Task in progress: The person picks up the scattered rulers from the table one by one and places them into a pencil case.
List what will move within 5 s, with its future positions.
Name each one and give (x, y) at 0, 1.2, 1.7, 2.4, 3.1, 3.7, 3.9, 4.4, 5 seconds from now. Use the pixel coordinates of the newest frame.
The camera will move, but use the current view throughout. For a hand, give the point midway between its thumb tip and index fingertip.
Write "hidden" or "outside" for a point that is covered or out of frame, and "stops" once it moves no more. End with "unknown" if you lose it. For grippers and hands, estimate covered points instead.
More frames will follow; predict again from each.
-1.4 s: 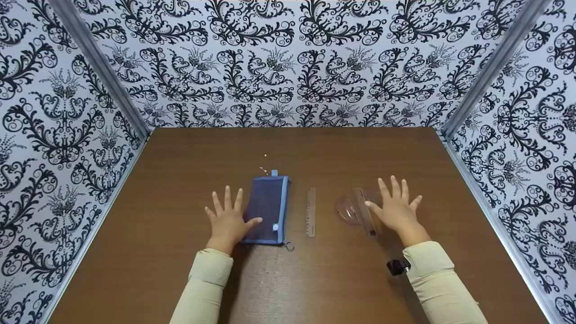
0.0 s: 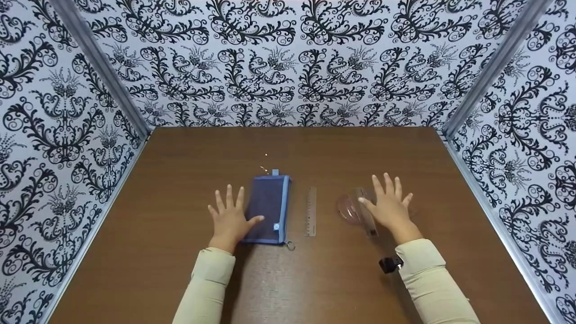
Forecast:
right hand: (369, 189) (345, 189) (336, 190) (329, 193) (324, 198) (321, 202) (320, 204) (318, 209) (317, 217)

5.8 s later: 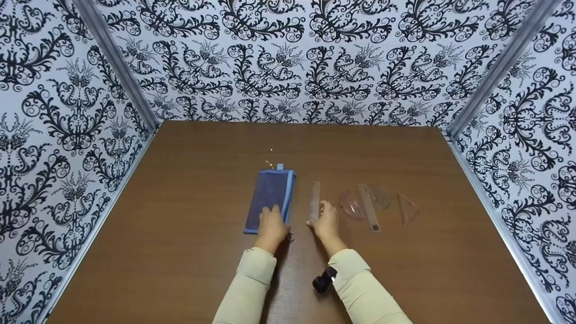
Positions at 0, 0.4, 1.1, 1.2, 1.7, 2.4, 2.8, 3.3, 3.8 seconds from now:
clear straight ruler: (314, 203) (314, 204) (313, 199) (313, 200) (314, 199) (314, 198) (308, 199) (301, 201) (296, 201)
right hand: (315, 215) (317, 215) (322, 212) (323, 212) (321, 213) (319, 211) (314, 212) (307, 213) (302, 209)

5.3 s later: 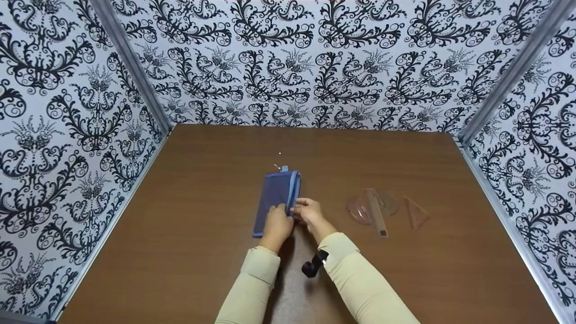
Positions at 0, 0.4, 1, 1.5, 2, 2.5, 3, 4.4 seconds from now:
right hand: (294, 208) (291, 207) (292, 210) (291, 209) (295, 210) (302, 208) (307, 205) (317, 203)

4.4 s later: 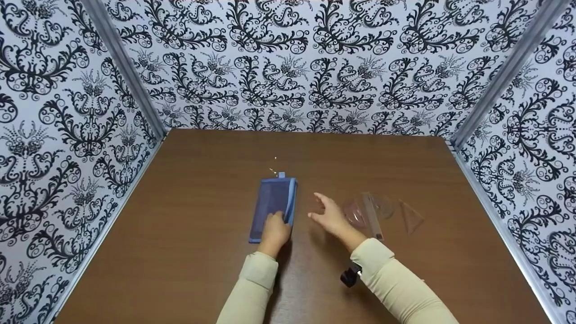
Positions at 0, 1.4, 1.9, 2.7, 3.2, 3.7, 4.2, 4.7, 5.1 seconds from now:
right hand: (313, 207) (334, 205) (344, 205) (354, 208) (356, 210) (357, 212) (357, 214) (355, 219) (354, 219)

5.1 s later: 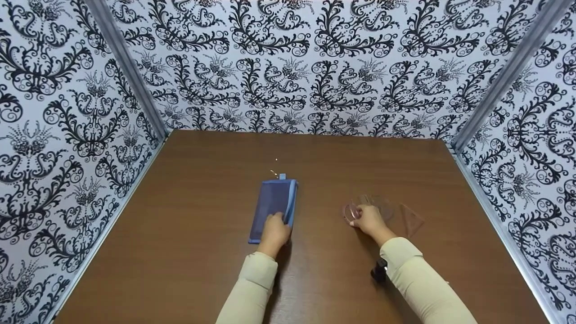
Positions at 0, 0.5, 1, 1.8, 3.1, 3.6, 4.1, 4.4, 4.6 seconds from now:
pink transparent protractor: (351, 212) (350, 212) (349, 211) (348, 211) (340, 213) (336, 212) (332, 210) stops
right hand: (355, 221) (355, 220) (353, 219) (354, 217) (348, 216) (345, 214) (342, 212) (339, 212) (337, 211)

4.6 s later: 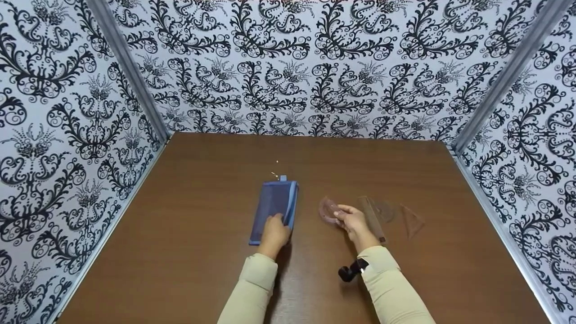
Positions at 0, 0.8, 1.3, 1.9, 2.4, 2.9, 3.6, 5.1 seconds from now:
pink transparent protractor: (328, 212) (321, 210) (314, 211) (304, 212) (297, 214) (294, 215) hidden hidden
right hand: (338, 213) (329, 211) (322, 211) (312, 213) (303, 214) (300, 215) (297, 216) (294, 220)

